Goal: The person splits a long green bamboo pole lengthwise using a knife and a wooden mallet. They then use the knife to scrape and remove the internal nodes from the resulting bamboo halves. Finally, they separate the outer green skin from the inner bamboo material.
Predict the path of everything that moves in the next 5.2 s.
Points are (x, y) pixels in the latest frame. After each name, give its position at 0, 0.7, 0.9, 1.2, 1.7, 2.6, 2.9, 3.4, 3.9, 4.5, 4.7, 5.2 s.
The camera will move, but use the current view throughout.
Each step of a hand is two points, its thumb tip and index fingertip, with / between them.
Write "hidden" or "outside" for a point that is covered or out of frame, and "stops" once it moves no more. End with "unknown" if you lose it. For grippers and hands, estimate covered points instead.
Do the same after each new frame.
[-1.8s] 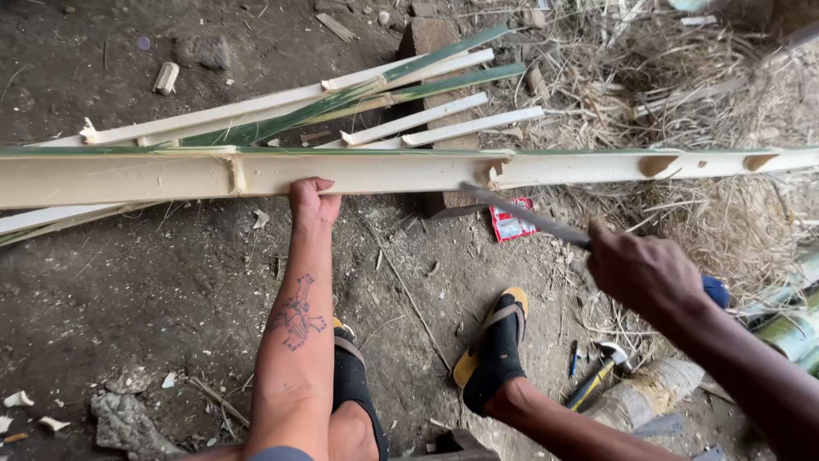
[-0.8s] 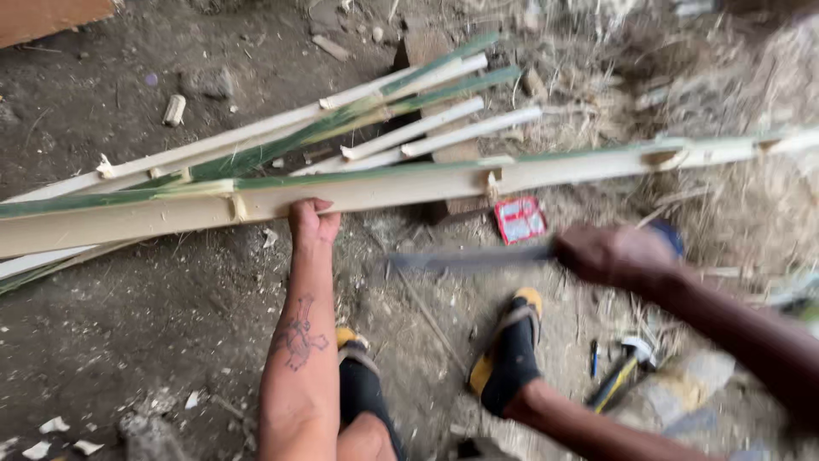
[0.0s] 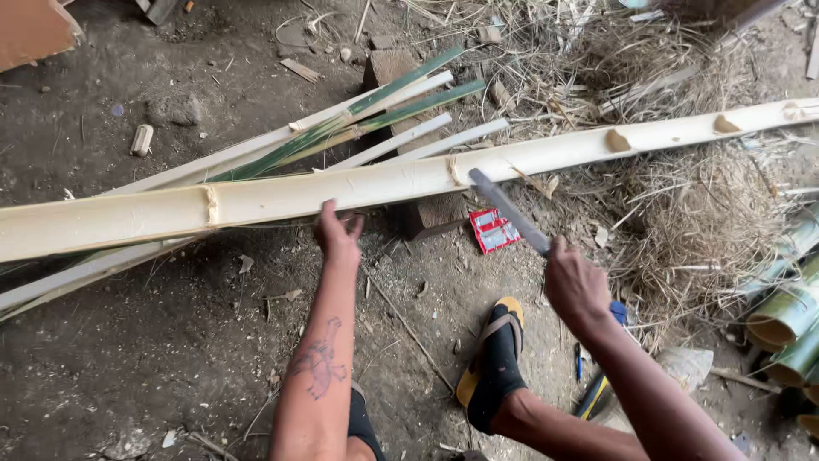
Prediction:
long split bamboo half: (358, 187) (322, 210) (305, 218) (316, 213) (319, 203) (315, 210) (318, 210) (329, 227) (327, 223) (331, 200) (325, 207) (322, 214)
long knife with blue handle: (531, 233) (518, 244) (489, 250) (513, 235) (512, 259) (505, 266) (582, 213) (564, 242) (564, 248) (495, 263) (538, 234) (555, 248)
left hand: (335, 202)/(336, 202) (196, 242)/(214, 253) (329, 217)/(325, 219) (299, 231)/(288, 212) (294, 219)/(280, 200) (281, 222)/(276, 203) (278, 224)/(274, 202) (276, 228)/(269, 207) (277, 229)/(269, 213) (268, 223)/(278, 210) (250, 229)/(266, 213) (378, 210)/(379, 208)
right hand: (561, 260)/(568, 248) (534, 281)/(550, 264) (507, 296)/(523, 270) (530, 276)/(541, 265) (524, 279)/(529, 271) (537, 303)/(551, 297) (595, 243)/(614, 231) (591, 262)/(593, 236) (603, 262)/(607, 246) (530, 304)/(537, 290) (566, 267)/(573, 259) (553, 297)/(578, 289)

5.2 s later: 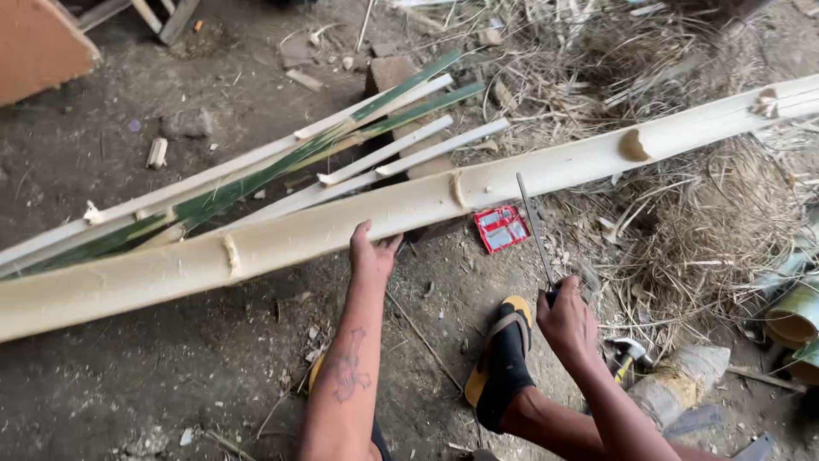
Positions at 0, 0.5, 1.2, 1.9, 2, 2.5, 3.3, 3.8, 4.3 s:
long split bamboo half: (314, 228) (296, 246) (285, 221) (288, 218) (290, 220) (290, 229) (297, 231) (293, 242) (285, 221)
long knife with blue handle: (541, 250) (525, 250) (446, 248) (437, 264) (496, 219) (467, 244) (525, 168) (584, 168) (426, 247)
left hand: (367, 221)/(369, 220) (200, 275)/(220, 292) (308, 236)/(301, 229) (311, 234)/(304, 229) (314, 235)/(301, 231) (314, 229)/(315, 222) (318, 233)/(313, 220) (314, 233)/(305, 219) (303, 231)/(293, 231)
right hand: (541, 299)/(566, 290) (530, 289)/(548, 285) (491, 281)/(506, 272) (485, 267)/(502, 263) (528, 240)/(535, 222) (519, 259)/(531, 253) (563, 194)/(559, 167) (605, 167)/(615, 153) (481, 268)/(494, 259)

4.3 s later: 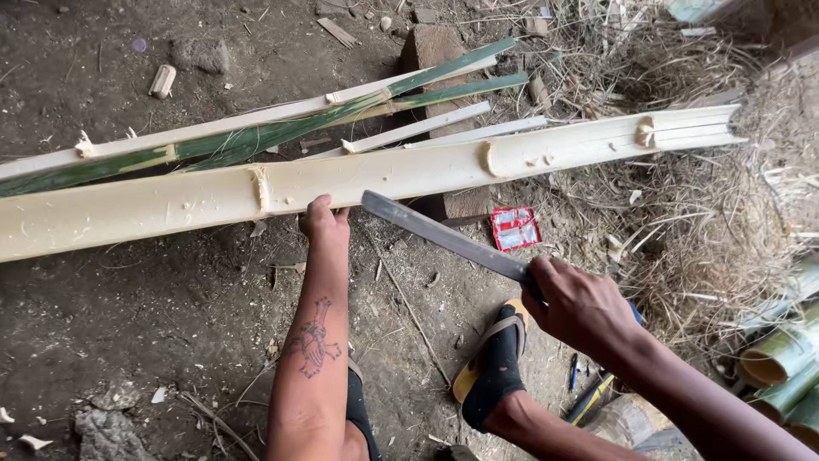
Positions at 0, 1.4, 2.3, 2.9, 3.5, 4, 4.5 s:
long split bamboo half: (314, 183) (314, 202) (310, 181) (319, 176) (201, 181) (217, 195) (173, 324)
long knife with blue handle: (486, 256) (511, 268) (510, 232) (590, 275) (580, 317) stops
left hand: (331, 198)/(318, 195) (329, 200)/(321, 183) (327, 198)/(323, 182) (350, 199)/(362, 208) (287, 207)/(294, 191) (312, 215)/(311, 142) (157, 378)/(165, 293)
right hand: (528, 286)/(543, 278) (572, 247)/(575, 227) (542, 262)/(559, 258) (559, 312)/(579, 312) (345, 230)/(346, 204) (438, 235)/(450, 150) (390, 315)/(363, 244)

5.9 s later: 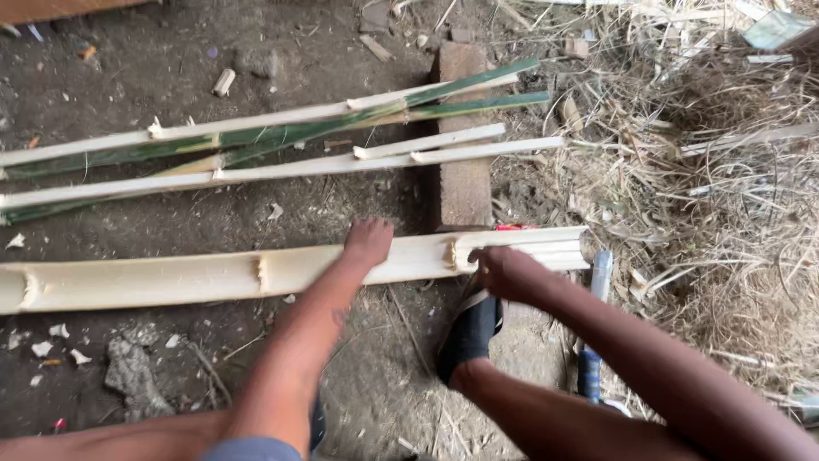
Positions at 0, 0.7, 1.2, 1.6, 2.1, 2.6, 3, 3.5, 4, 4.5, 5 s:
long split bamboo half: (294, 270) (301, 292) (289, 294) (16, 299) stops
narrow green-skinned bamboo strip: hidden hidden (313, 274) (308, 245) (211, 197) (148, 250) (114, 225) (102, 234) (131, 268) (134, 208) (114, 160)
left hand: (384, 248)/(387, 237) (397, 271)/(391, 267) (391, 276)/(386, 279) (336, 258)/(323, 230) (239, 208)/(231, 201) (29, 221)/(42, 223) (9, 210)/(28, 217) outside/(0, 232) (12, 245)/(54, 252) (162, 188)/(185, 206) (61, 159)/(70, 162)
right hand: (474, 268)/(472, 264) (522, 252)/(516, 247) (447, 271)/(440, 265) (458, 211)/(445, 200) (294, 210)/(270, 176) (319, 239)/(331, 239) (316, 227)/(333, 224) (299, 217)/(315, 227) (313, 263)/(320, 255) (459, 182)/(466, 186) (291, 148)/(303, 157)

